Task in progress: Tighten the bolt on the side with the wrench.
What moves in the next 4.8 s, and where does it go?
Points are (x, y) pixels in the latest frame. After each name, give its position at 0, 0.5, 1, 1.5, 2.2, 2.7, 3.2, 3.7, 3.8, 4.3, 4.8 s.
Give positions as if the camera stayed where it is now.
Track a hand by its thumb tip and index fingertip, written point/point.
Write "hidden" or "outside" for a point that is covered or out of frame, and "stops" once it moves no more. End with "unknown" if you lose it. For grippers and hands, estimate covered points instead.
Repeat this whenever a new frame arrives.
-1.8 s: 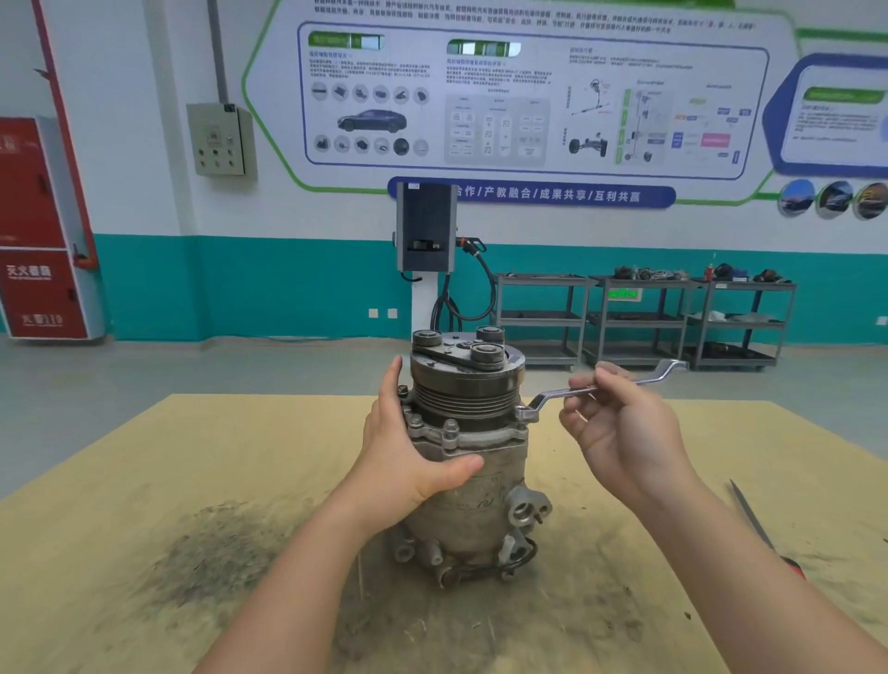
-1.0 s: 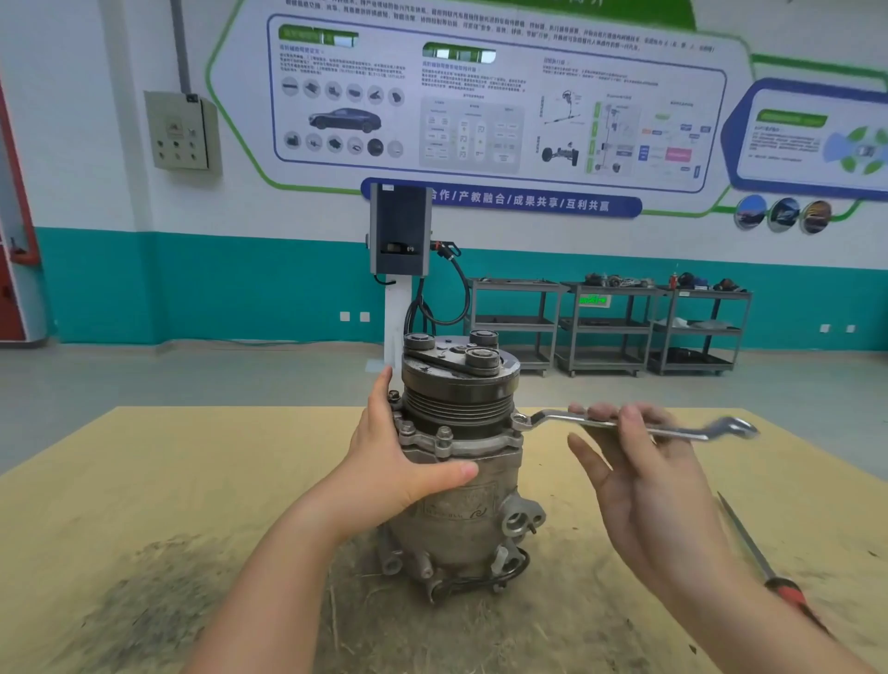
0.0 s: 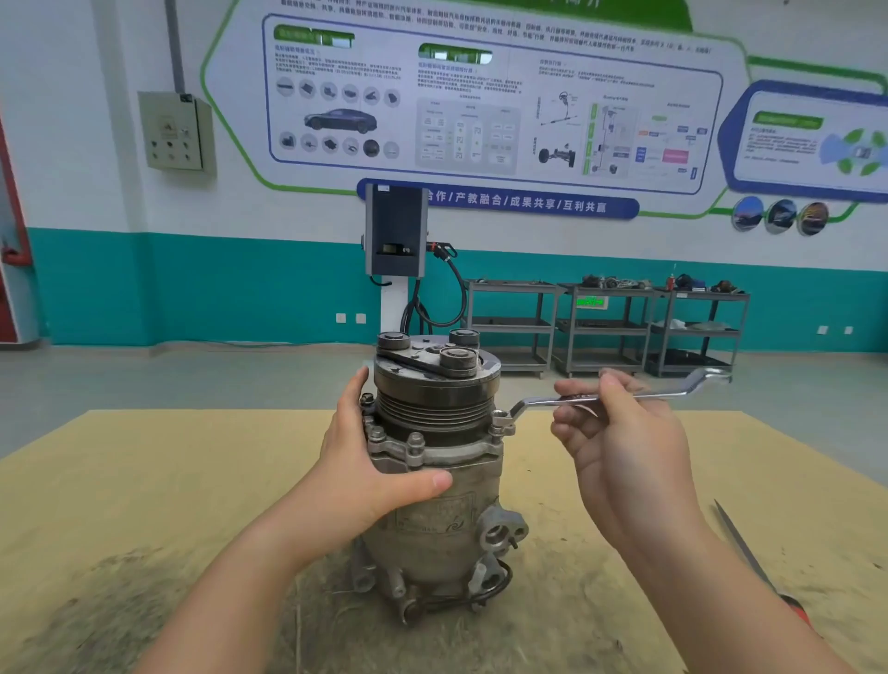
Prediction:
silver offset ring wrench: (610, 397) (618, 413) (547, 417) (604, 402) (594, 437) (611, 403) (604, 426) (495, 491) (512, 480) (605, 415) (487, 499)
left hand: (453, 484)/(370, 355) (457, 479)/(374, 353) (463, 485)/(376, 358) (458, 480)/(380, 357) (464, 485)/(387, 363) (457, 479)/(378, 361) (458, 479)/(379, 357) (467, 485)/(385, 358) (465, 482)/(382, 358) (459, 478)/(379, 359) (460, 488)/(377, 383)
right hand: (604, 372)/(597, 372) (623, 381)/(599, 389) (492, 407)/(488, 413) (588, 388)/(591, 379) (528, 396)/(517, 396) (577, 397)/(608, 368) (626, 402)/(606, 396) (451, 474)/(466, 459) (468, 460)/(469, 449) (611, 394)/(602, 393) (457, 475)/(459, 466)

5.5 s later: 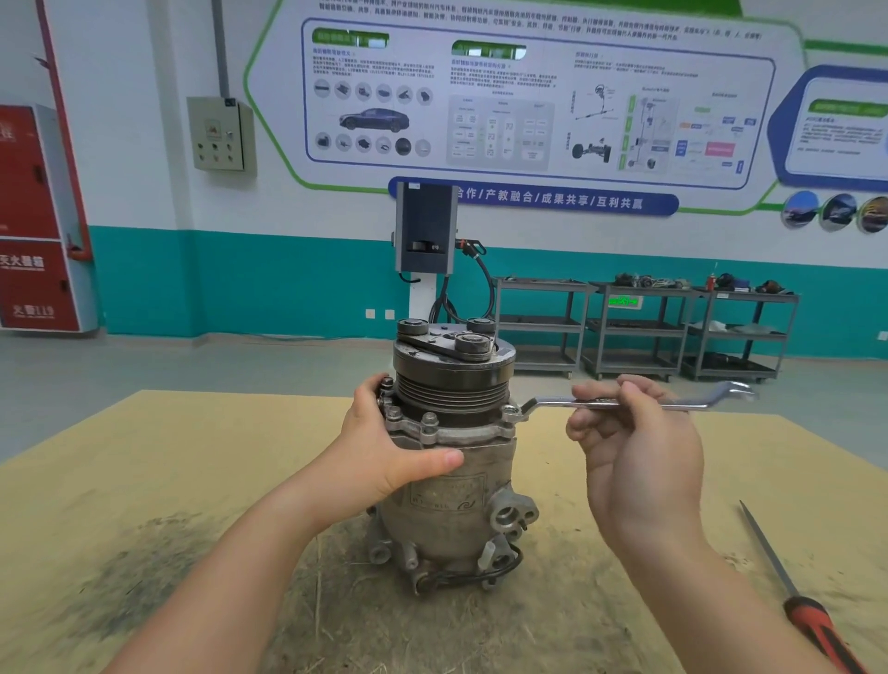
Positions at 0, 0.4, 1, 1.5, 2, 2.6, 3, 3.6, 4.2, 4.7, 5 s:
silver offset ring wrench: (624, 404) (477, 458) (621, 401) (488, 463) (628, 404) (472, 476) (638, 407) (568, 454) (635, 397) (623, 410) (541, 497)
right hand: (622, 383)/(621, 378) (459, 433)/(461, 438) (603, 391)/(613, 372) (470, 443)/(471, 424) (602, 395)/(619, 373) (451, 452)/(454, 443) (607, 393)/(617, 381) (519, 417)/(502, 427) (606, 385)/(610, 372) (641, 396)/(633, 391) (510, 443)/(511, 460)

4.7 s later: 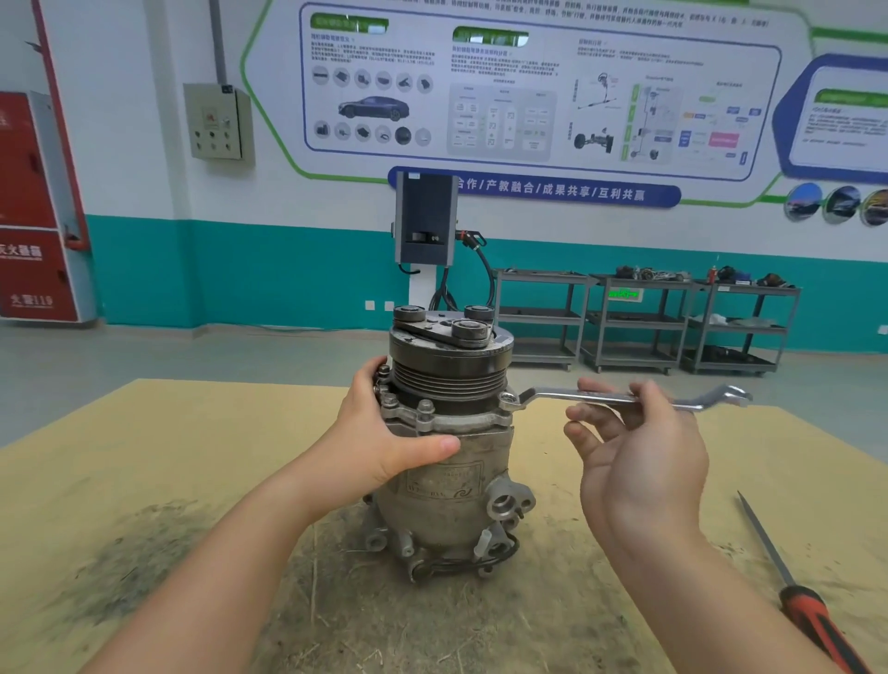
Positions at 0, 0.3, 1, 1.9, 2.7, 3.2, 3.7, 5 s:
silver offset ring wrench: (622, 399) (537, 485) (620, 389) (640, 379) (537, 426) (616, 397) (480, 462) (592, 405)
right hand: (640, 385)/(632, 380) (506, 431)/(507, 448) (620, 361)/(608, 366) (630, 349)/(615, 356) (494, 406)/(486, 402) (606, 390)/(609, 381) (456, 434)/(466, 434) (538, 370)/(522, 376)

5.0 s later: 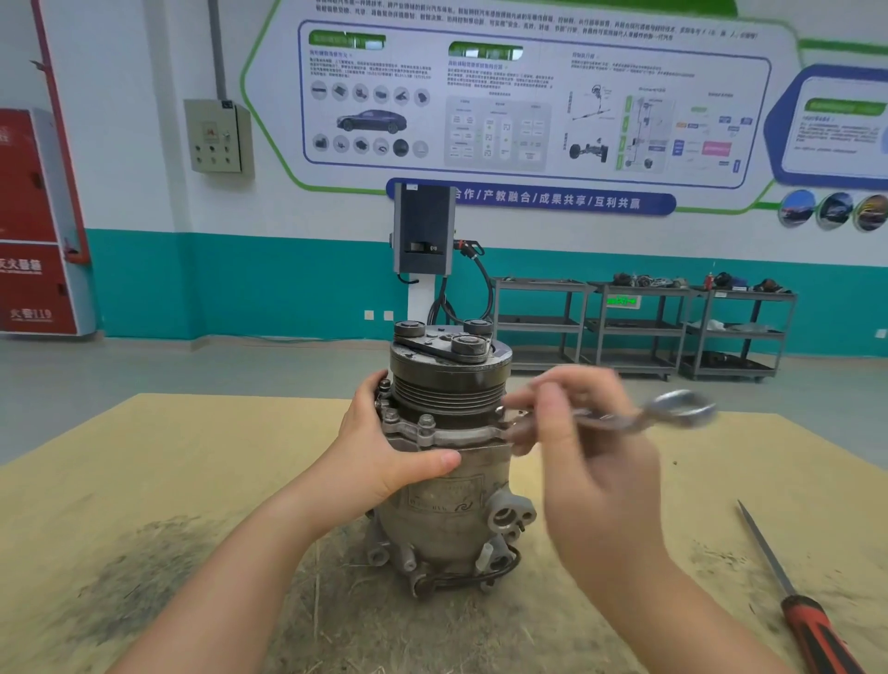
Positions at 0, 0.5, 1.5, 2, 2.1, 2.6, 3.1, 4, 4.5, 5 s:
silver offset ring wrench: (590, 420) (612, 396) (615, 406) (516, 479) (456, 483) (619, 399) (627, 446) (606, 393) (626, 408) (531, 421)
right hand: (537, 386)/(520, 392) (594, 385)/(596, 365) (589, 395)/(608, 376) (478, 446)/(487, 432) (449, 453)/(459, 446) (594, 388)/(599, 373) (578, 401)/(570, 401) (580, 382)/(603, 353) (608, 379)/(622, 387) (491, 404)/(489, 390)

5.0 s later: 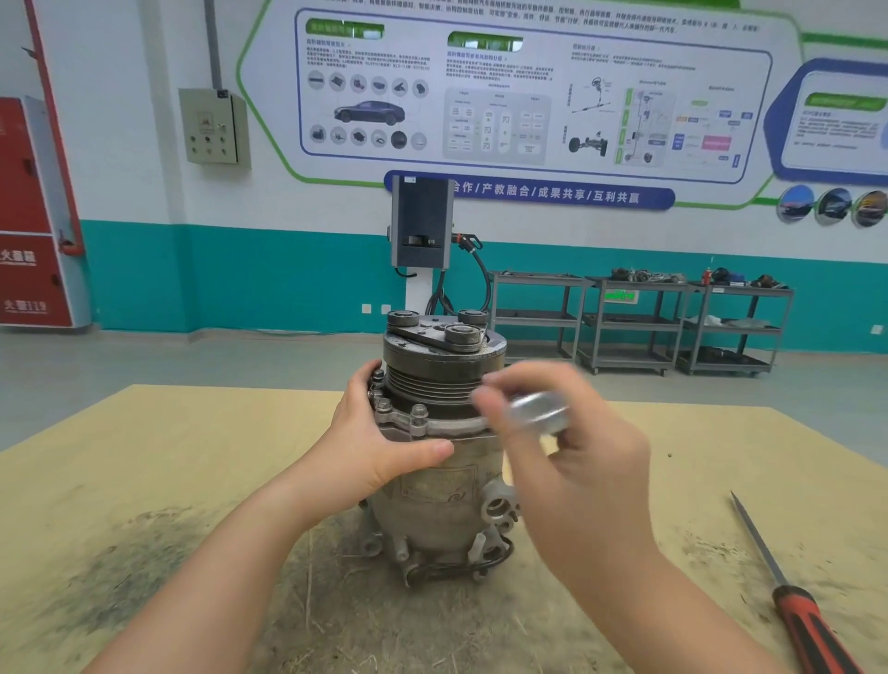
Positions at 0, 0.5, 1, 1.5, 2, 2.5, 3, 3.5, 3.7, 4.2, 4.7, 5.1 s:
silver offset ring wrench: (523, 410) (608, 402) (545, 489) (538, 403) (628, 407) (618, 402) (601, 461) (433, 531) (618, 379) (606, 390) (585, 439) (591, 415)
left hand: (465, 455)/(388, 350) (458, 450)/(384, 350) (461, 451)/(387, 350) (463, 459)/(388, 351) (459, 445)/(384, 350) (456, 447)/(384, 349) (457, 449)/(385, 350) (449, 460)/(390, 353) (455, 450)/(385, 350) (456, 449)/(385, 348) (435, 408)/(391, 380) (429, 400)/(392, 371)
right hand: (483, 393)/(481, 378) (593, 397)/(603, 382) (502, 413)/(508, 432) (492, 380)/(490, 389) (602, 391)/(604, 377) (591, 373)/(578, 362) (583, 405)/(590, 398) (386, 450)/(402, 464) (583, 358)/(607, 334) (596, 368)/(601, 365) (533, 400)/(537, 397) (526, 375)/(532, 377)

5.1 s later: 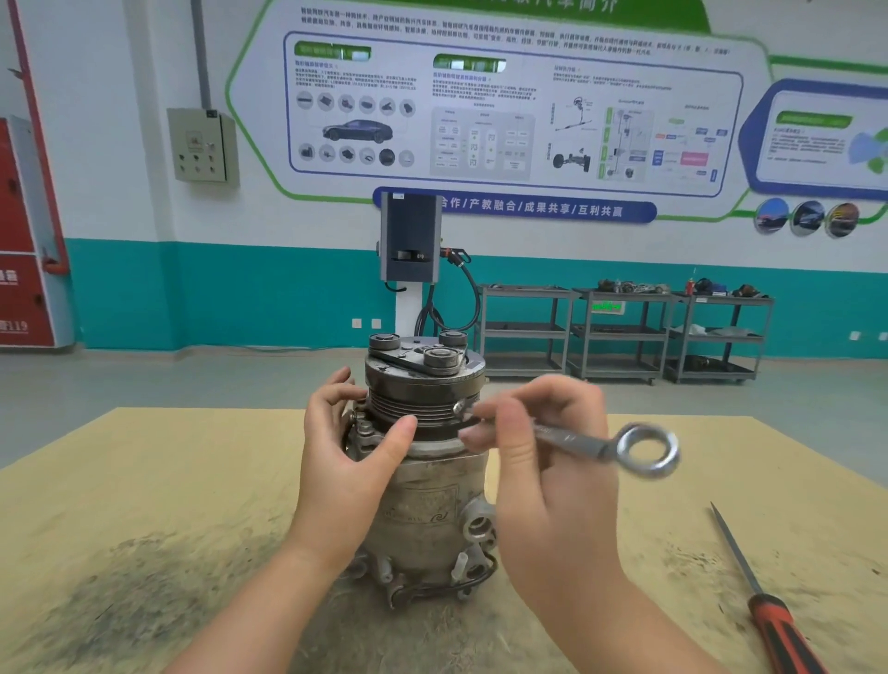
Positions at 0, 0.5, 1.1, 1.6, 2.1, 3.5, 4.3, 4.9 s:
silver offset ring wrench: (558, 436) (600, 403) (545, 474) (600, 396) (602, 433) (484, 486) (600, 405) (579, 397)
left hand: (409, 421)/(375, 393) (344, 394)/(358, 386) (351, 394)/(360, 391) (349, 396)/(364, 393) (347, 397)/(360, 393) (346, 400)/(365, 394) (354, 381)/(356, 381) (359, 379)/(369, 379)
right hand: (497, 399)/(503, 401) (587, 377)/(586, 376) (495, 439)/(493, 428) (582, 371)/(583, 370) (588, 396)/(577, 401) (444, 447)/(438, 458) (581, 389)/(575, 387) (563, 385)/(558, 381)

